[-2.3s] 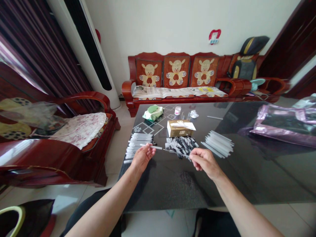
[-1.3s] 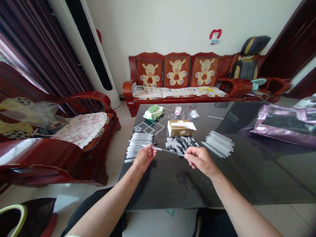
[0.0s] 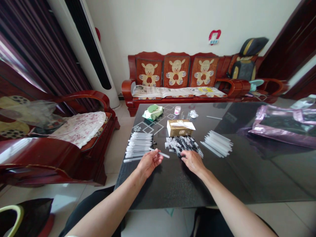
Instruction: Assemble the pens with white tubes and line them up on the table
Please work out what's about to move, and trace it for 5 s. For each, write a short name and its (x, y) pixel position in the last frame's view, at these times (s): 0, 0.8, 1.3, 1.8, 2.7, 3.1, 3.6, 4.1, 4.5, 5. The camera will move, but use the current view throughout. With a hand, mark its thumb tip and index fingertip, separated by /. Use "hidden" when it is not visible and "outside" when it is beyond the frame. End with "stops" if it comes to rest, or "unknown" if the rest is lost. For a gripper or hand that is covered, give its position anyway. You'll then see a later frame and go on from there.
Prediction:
small pen tip: (181, 156) (177, 156) (172, 158) stops
right hand: (183, 158)/(181, 156) (178, 156)/(177, 156) (174, 159)/(174, 157) (174, 160)/(174, 157) (174, 155)/(173, 160) (173, 157)/(173, 158) (173, 158)/(173, 158) (174, 156)/(173, 159) (174, 156)/(172, 160) (176, 152)/(172, 161)

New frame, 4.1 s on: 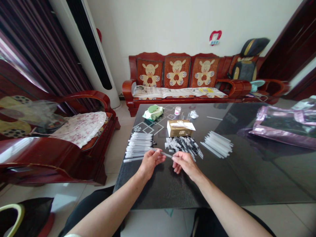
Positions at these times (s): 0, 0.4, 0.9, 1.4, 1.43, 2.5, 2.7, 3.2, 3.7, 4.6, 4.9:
white pen tube: (162, 153) (162, 153) (162, 153) (165, 149) (169, 145) (170, 145) (167, 147) (166, 153) (166, 154) stops
left hand: (161, 150)/(161, 151) (161, 150)/(161, 151) (161, 150)/(162, 151) (165, 153)/(166, 152) (165, 154)/(166, 151) (156, 151)/(154, 147) (151, 143)/(150, 144) (153, 145)/(151, 146) (154, 146)/(153, 147) (156, 146)/(156, 147) (155, 146)/(157, 145)
right hand: (173, 157)/(172, 159) (173, 157)/(172, 160) (175, 153)/(172, 161) (176, 152)/(175, 157) (179, 150)/(177, 155) (180, 150)/(179, 154) (179, 152)/(178, 156) (179, 156)/(179, 163) (177, 158)/(177, 163) (175, 159)/(174, 164) (174, 159)/(174, 165)

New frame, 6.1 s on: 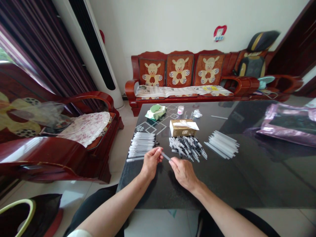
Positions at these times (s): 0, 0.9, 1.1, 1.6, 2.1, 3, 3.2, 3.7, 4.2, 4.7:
white pen tube: (169, 160) (166, 167) (153, 160) (140, 161) (140, 156) (137, 158) stops
white pen tube: (215, 151) (215, 151) (215, 151) (215, 151) (215, 151) (214, 150) (216, 151) (208, 149) (173, 165) (167, 161)
left hand: (161, 149)/(163, 149) (167, 168)/(172, 168) (151, 160)/(154, 161) (139, 158)/(143, 158) (139, 154)/(144, 155) (154, 156)/(155, 157) (155, 157)/(157, 158) (159, 158)/(161, 158) (174, 162)/(174, 163) (169, 157)/(168, 159)
right hand: (171, 161)/(172, 168) (173, 165)/(174, 173) (176, 160)/(179, 170) (177, 162)/(181, 171) (190, 153)/(189, 157) (215, 153)/(217, 154) (217, 152)/(217, 153) (206, 149)/(207, 153) (174, 169)/(176, 174) (201, 152)/(200, 155)

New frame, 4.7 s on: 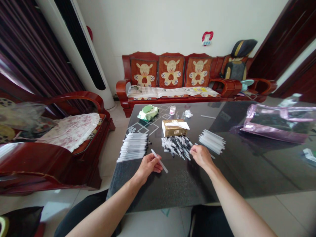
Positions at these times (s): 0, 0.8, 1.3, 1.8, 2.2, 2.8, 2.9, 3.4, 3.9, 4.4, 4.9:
white pen tube: (159, 161) (153, 153) (146, 147) (150, 150) (157, 154) (159, 156) stops
thin pen refill: (187, 150) (186, 148) (174, 153) (172, 157) (169, 159) hidden hidden hidden hidden hidden hidden
left hand: (161, 157)/(161, 159) (153, 149)/(153, 150) (146, 145)/(147, 145) (151, 148)/(151, 148) (157, 152)/(157, 152) (158, 154)/(159, 152) stops
right hand: (192, 150)/(191, 153) (193, 149)/(193, 151) (186, 157)/(187, 159) (181, 159)/(183, 161) (173, 160)/(174, 163) (171, 164)/(172, 165) (171, 166)/(171, 166) (189, 150)/(187, 153) (193, 147)/(191, 146) (191, 147)/(191, 148) (185, 147)/(186, 146)

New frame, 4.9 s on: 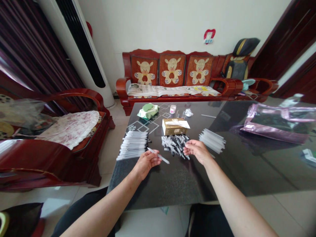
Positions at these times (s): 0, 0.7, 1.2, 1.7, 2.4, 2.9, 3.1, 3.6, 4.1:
small pen tip: (186, 145) (170, 155) (167, 156) stops
right hand: (185, 146)/(186, 145) (172, 154)/(171, 154) (169, 157)/(169, 156) (169, 157)/(169, 156) (169, 156)/(169, 156) (170, 153)/(169, 158) (170, 153)/(169, 156) (169, 155)/(169, 158) (169, 156)/(169, 160)

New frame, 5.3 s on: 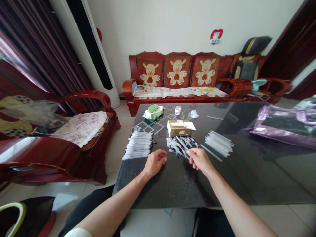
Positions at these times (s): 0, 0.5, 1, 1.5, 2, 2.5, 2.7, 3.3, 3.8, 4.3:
white pen tube: (184, 147) (183, 147) (179, 150) (173, 152) (173, 151) stops
small black pen end cap: (171, 151) (171, 151) (168, 158) (159, 146) (161, 148) (163, 149) (162, 149) (159, 146) stops
left hand: (167, 159)/(168, 155) (171, 163)/(176, 154) (166, 159)/(169, 159) (159, 146)/(159, 145) (160, 147)/(161, 146) (164, 151)/(165, 148) (163, 151)/(164, 148) (157, 145)/(157, 143) (158, 145)/(159, 142) (160, 148)/(163, 145)
right hand: (187, 151)/(187, 157) (186, 151)/(186, 156) (185, 153)/(184, 158) (182, 157)/(182, 163) (182, 157)/(181, 162) (181, 155)/(178, 158) stops

